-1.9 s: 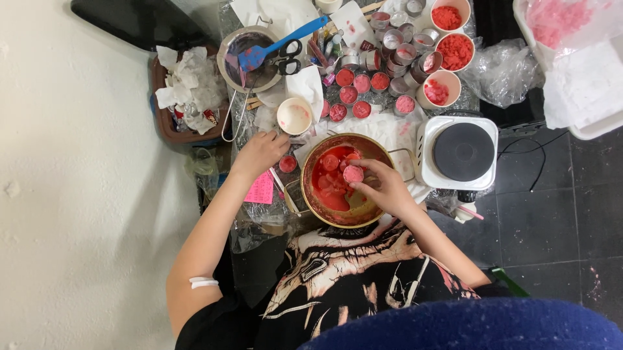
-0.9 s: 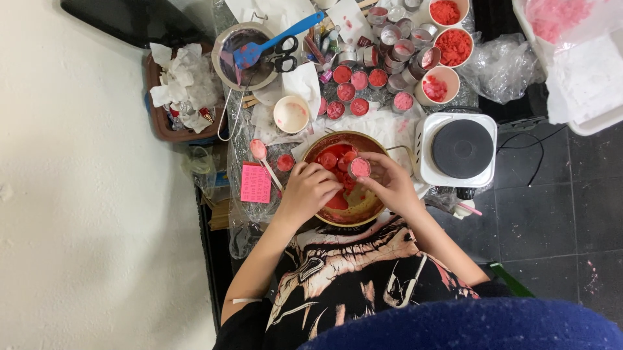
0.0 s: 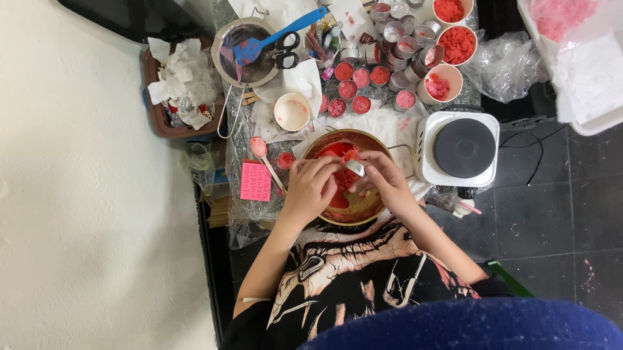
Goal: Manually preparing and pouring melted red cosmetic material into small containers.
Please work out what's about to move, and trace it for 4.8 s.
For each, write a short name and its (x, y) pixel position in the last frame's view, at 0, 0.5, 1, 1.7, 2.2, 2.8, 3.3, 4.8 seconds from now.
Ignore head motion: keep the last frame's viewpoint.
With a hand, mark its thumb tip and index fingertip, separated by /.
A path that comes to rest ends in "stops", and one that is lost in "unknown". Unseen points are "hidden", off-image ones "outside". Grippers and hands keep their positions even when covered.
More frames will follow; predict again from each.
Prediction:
small metal tin of pink cosmetic: (355, 167) (350, 171) (325, 166) (321, 166) (323, 157) hidden hidden (346, 172)
white paper tissue: (304, 81) (304, 81) (304, 81) (303, 81) (338, 136) (349, 158) (355, 170) (343, 173)
left hand: (334, 177)/(338, 167) (353, 187)/(341, 161) (328, 178)/(313, 154) (324, 179)/(311, 158) (327, 171)/(314, 146) (346, 176)/(326, 150) (354, 185)/(345, 157) (338, 183)/(325, 172)
right hand: (369, 168)/(358, 158) (362, 174)/(359, 160) (364, 159)/(355, 158) (319, 109)/(321, 103) (371, 156)/(371, 157) (381, 160)/(364, 143) (354, 186)/(351, 155) (345, 190)/(344, 155)

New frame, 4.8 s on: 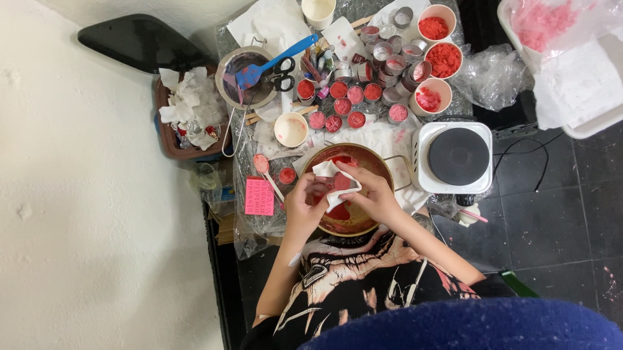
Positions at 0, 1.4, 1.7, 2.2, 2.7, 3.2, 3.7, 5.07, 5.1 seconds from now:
small metal tin of pink cosmetic: (342, 182) hidden hidden (325, 171) (355, 187) (388, 142) (482, 153) (471, 155) (471, 155)
white paper tissue: (337, 182) (332, 187) (331, 185) (354, 190) (349, 173) (358, 199) hidden (350, 184) (350, 185)
left hand: (335, 193)/(322, 182) (322, 186)/(318, 168) (326, 191)/(313, 171) (326, 182)/(318, 160) (361, 195)/(357, 176) (391, 158)/(392, 128) (470, 162)/(505, 124) (290, 180)/(282, 160) (291, 182)/(284, 160)
right hand: (342, 199)/(339, 165) (342, 195)/(331, 174) (353, 191)/(338, 180) (364, 187)/(359, 179) (366, 184)/(352, 168) (361, 192)/(354, 183) (361, 197)/(357, 182) (364, 175)/(358, 171) (363, 175)/(357, 171)

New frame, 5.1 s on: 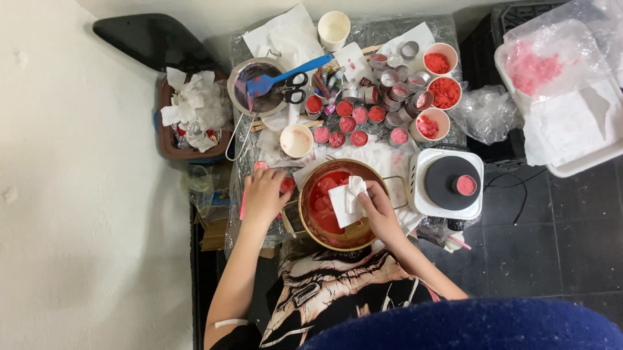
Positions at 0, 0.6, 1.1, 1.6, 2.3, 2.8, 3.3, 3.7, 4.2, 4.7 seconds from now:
small metal tin of red cosmetic: (286, 185) (313, 185) (341, 184) (329, 180) (337, 186) (338, 186) (338, 186) (343, 185) (341, 186) (293, 189)
white paper tissue: (348, 202) (352, 187) (354, 183) (367, 176) (368, 183) (360, 186) (359, 192) (376, 185) (368, 193) (345, 199)
left hand: (289, 195)/(284, 172) (309, 199)/(308, 173) (338, 199)/(334, 174) (328, 192)/(324, 167) (336, 199)/(334, 172) (342, 199)/(333, 171) (345, 197)/(331, 171) (345, 198)/(333, 172) (340, 199)/(332, 172) (286, 191)/(291, 176)
right hand: (360, 194)/(355, 190) (368, 188)/(364, 176) (362, 197)/(362, 179) (382, 186)/(382, 173) (374, 184)/(379, 169) (355, 198)/(360, 174) (354, 196)/(356, 185) (380, 181)/(380, 171) (364, 193)/(365, 180) (358, 199)/(358, 192)

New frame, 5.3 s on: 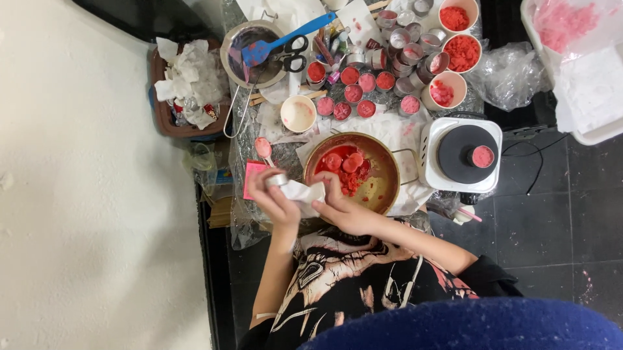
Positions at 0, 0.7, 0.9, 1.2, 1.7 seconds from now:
small metal tin of red cosmetic: (276, 181) (238, 193) (239, 192) (244, 186) (319, 170)
white paper tissue: (305, 196) (266, 212) (269, 210) (272, 202) (326, 197)
left hand: (274, 180)/(258, 165) (221, 190)/(236, 172) (225, 189)/(239, 171) (234, 186)/(243, 168) (308, 164)/(325, 154)
right hand: (314, 202)/(314, 182) (267, 168)/(263, 164) (264, 166)/(261, 156) (265, 160)/(266, 148) (365, 157)/(361, 152)

